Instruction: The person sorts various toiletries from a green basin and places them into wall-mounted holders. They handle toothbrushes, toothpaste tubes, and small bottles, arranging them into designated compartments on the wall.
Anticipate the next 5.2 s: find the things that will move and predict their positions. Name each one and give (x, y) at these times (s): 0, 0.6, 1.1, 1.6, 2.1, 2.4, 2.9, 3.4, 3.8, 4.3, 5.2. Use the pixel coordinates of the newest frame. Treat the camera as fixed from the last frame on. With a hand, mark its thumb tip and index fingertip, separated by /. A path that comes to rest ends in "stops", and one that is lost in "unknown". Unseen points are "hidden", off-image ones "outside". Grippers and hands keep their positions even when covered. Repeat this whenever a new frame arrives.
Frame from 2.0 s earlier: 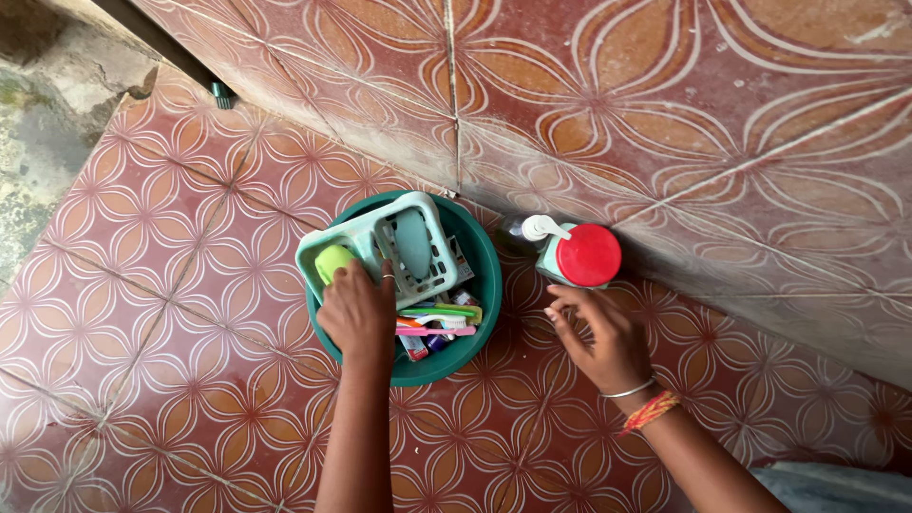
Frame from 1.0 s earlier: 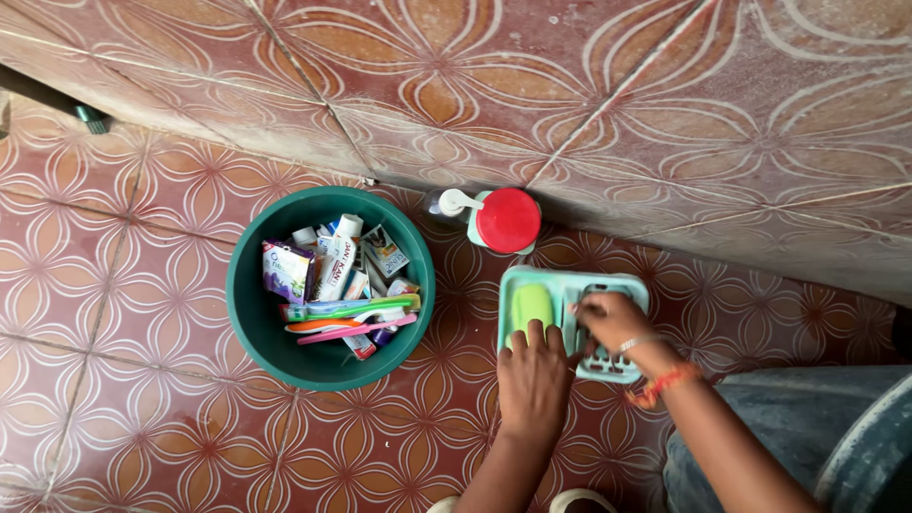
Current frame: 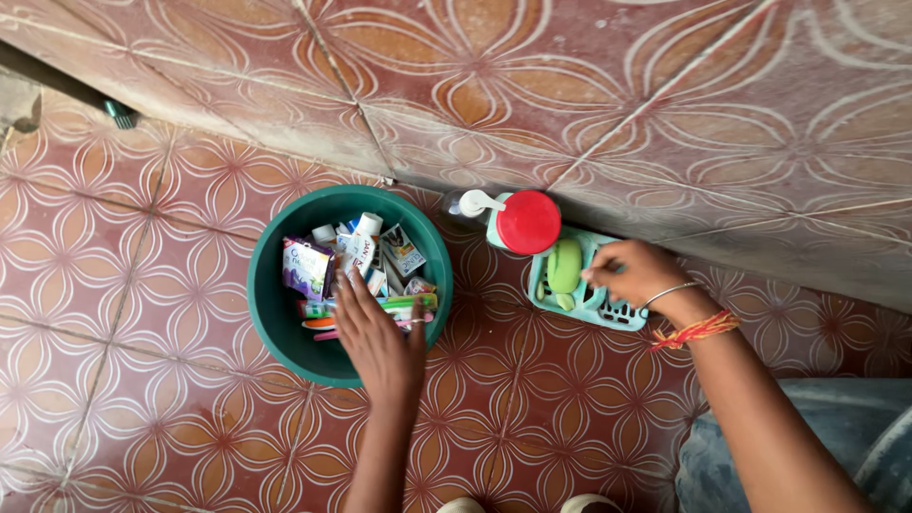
bunch of colorful toothbrushes: (392, 311) (356, 327) (354, 323) (321, 329) (313, 313) (271, 335) (296, 335) (268, 347) (274, 363) (264, 356) hidden
left hand: (421, 295)/(349, 269) (368, 312)/(325, 269) (348, 341)/(334, 292) (328, 339)/(311, 311) (362, 321)/(339, 316) (297, 310)/(313, 310) (323, 307)/(329, 309) (292, 304)/(299, 309) (292, 339)/(303, 340) (282, 329)/(289, 338) unknown
right hand: (584, 276)/(597, 285) (418, 327)/(409, 325) (413, 316)/(401, 297) (396, 312)/(389, 304) (349, 298)/(360, 291) (390, 328)/(415, 312) (379, 286)/(413, 275) (353, 390)/(367, 367) (403, 311)/(385, 276) (372, 329)/(375, 317) unknown

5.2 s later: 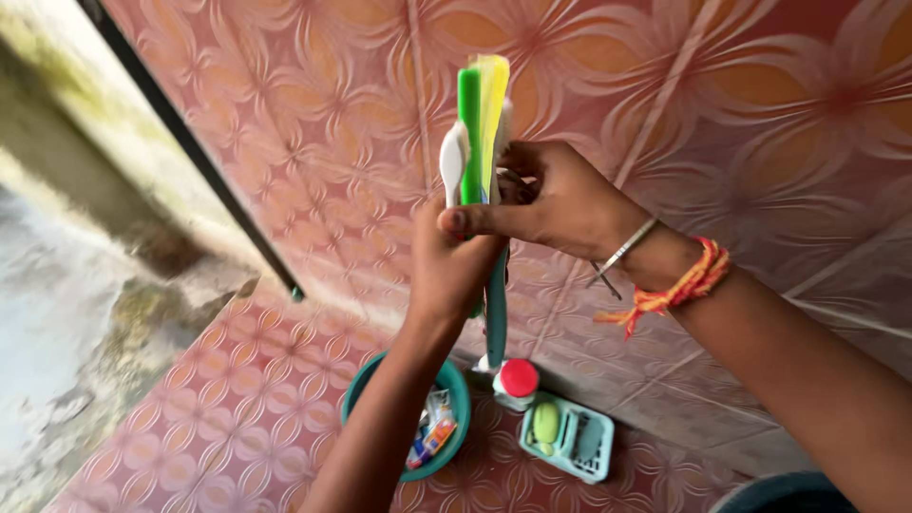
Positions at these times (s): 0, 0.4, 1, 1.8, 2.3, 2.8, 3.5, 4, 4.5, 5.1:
bunch of colorful toothbrushes: (480, 192) outside hidden hidden hidden hidden hidden hidden hidden hidden
metal tongue cleaner: (606, 279) hidden hidden hidden hidden outside hidden outside outside hidden
left hand: (504, 208)/(508, 205) outside unknown
right hand: (463, 218)/(465, 189) outside unknown

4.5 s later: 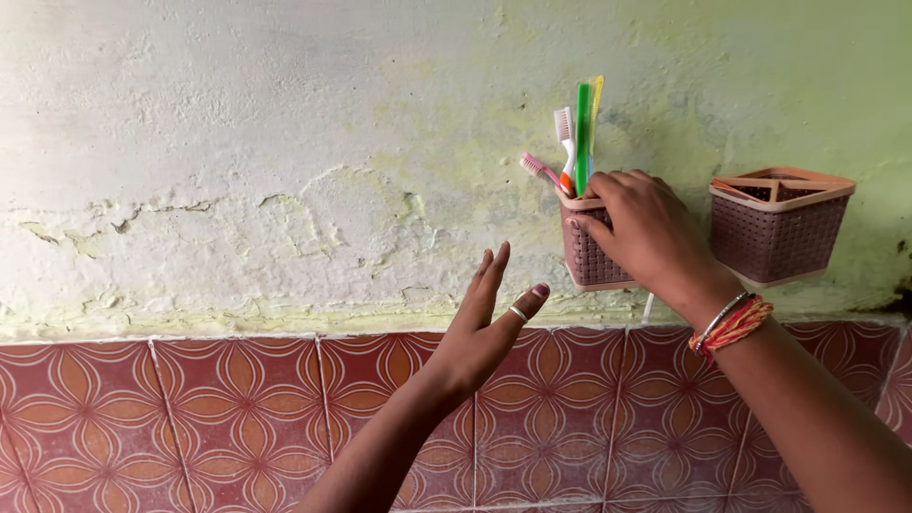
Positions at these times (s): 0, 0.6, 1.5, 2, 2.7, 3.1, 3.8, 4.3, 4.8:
metal tongue cleaner: (648, 304) (712, 239) hidden hidden hidden hidden hidden hidden hidden
left hand: (540, 294)/(501, 245) (473, 343)/(432, 273) (284, 477)/(261, 426) outside outside outside outside outside outside
right hand: (578, 223)/(587, 200) (492, 292)/(499, 255) (305, 483)/(299, 422) outside outside outside outside outside outside

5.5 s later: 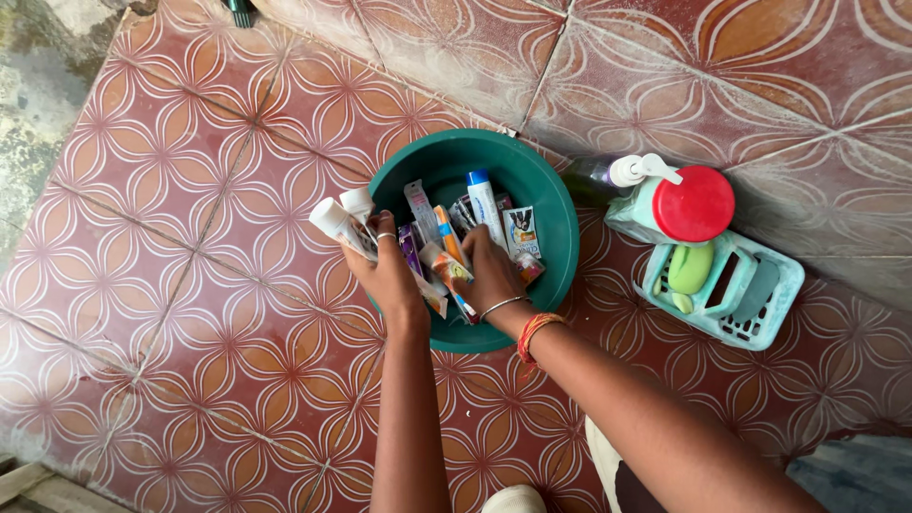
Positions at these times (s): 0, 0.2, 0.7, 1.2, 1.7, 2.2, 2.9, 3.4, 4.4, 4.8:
white Dant Kanti toothpaste tube: (363, 245) (365, 243) (346, 244) (371, 233) (368, 209) (266, 75) hidden hidden hidden hidden
white Dant Kanti toothpaste tube: (403, 245) (385, 236) (362, 232) (386, 220) (390, 202) outside hidden hidden hidden hidden
orange and white tube with blue stripe: (456, 285) (468, 222) (429, 275) (443, 264) (448, 202) hidden hidden hidden hidden hidden
packaged toothbrush with red tab: (423, 218) (423, 218) (423, 218) (444, 203) (392, 106) hidden hidden hidden hidden hidden
left hand: (386, 220)/(367, 210) (395, 223)/(370, 210) (374, 238)/(353, 223) (400, 238)/(384, 222) (398, 190)/(383, 174) (348, 4)/outside unknown
right hand: (453, 280)/(470, 242) (450, 245)/(480, 215) (446, 298)/(439, 267) (444, 288)/(469, 273) (469, 238)/(484, 209) (606, 26)/outside unknown

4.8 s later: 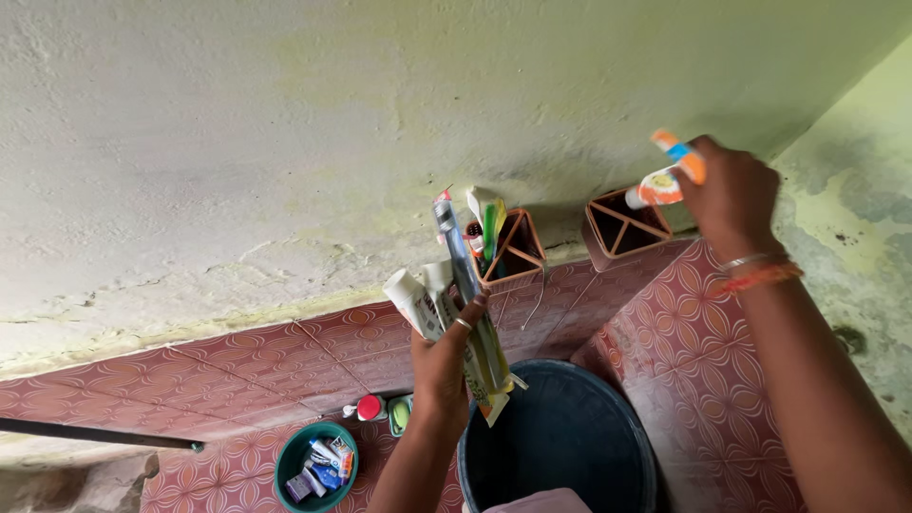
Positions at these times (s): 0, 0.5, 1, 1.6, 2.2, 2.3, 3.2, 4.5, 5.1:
white Dant Kanti toothpaste tube: (426, 319) (419, 320) (420, 321) (454, 321) (423, 332) (422, 331) (502, 343) stops
white Dant Kanti toothpaste tube: (453, 316) (448, 316) (446, 319) (476, 314) (442, 331) (441, 330) (647, 206) (639, 213) (651, 209)
orange and white tube with blue stripe: (670, 171) (658, 186) (635, 203) (616, 209) stops
orange and white tube with blue stripe: (598, 250) (614, 241) (614, 241) (614, 241) (614, 241) (614, 241) hidden hidden hidden
packaged toothbrush with red tab: (469, 285) (462, 291) (462, 294) (505, 271) (496, 199) (492, 200) (500, 211) stops
left hand: (482, 306)/(473, 298) (476, 304)/(467, 297) (476, 306)/(463, 296) (497, 321)/(491, 295) (466, 320)/(463, 302) (467, 320)/(467, 303) (512, 299)/(541, 296) stops
right hand: (675, 170)/(694, 155) (664, 166)/(672, 161) (652, 189)/(655, 183) (513, 256)/(506, 254) (504, 190)/(495, 180) (506, 198)/(498, 186) (682, 199)/(704, 184) (614, 233)/(631, 232) (635, 204)/(634, 227)

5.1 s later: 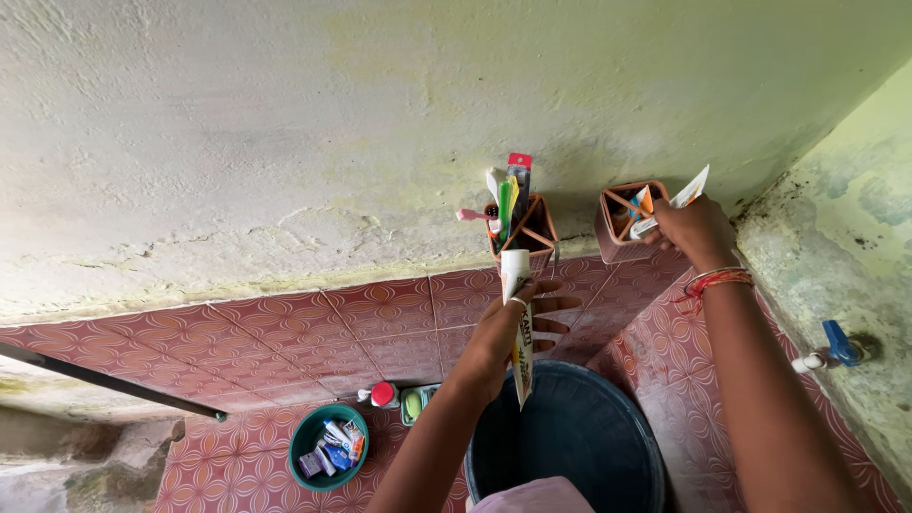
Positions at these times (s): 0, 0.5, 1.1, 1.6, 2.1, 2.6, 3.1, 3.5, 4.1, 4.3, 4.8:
white Dant Kanti toothpaste tube: (520, 325) (517, 330) (525, 325) (603, 264) (641, 186) (631, 210) (619, 218) (617, 205) (615, 220) (614, 229) hidden
white Dant Kanti toothpaste tube: (671, 202) (654, 213) (642, 213) (643, 220) (643, 220) (643, 220) (643, 220) (643, 220) hidden hidden hidden
left hand: (531, 284)/(559, 284) (531, 287)/(557, 289) (529, 278)/(562, 281) (598, 241)/(596, 220) (641, 294)/(631, 251) (629, 303)/(619, 265) (628, 303)/(620, 265) (625, 302)/(619, 259) (629, 302)/(623, 265) (628, 302)/(620, 258) (448, 290)/(419, 238)
right hand: (656, 199)/(655, 223) (630, 218)/(645, 234) (629, 206)/(656, 199) (625, 291)/(614, 251) (648, 189)/(656, 170) (639, 190)/(642, 183) (617, 190)/(623, 188) (619, 198)/(614, 184) (617, 202)/(619, 194) (592, 198)/(604, 175) (376, 203)/(384, 188)

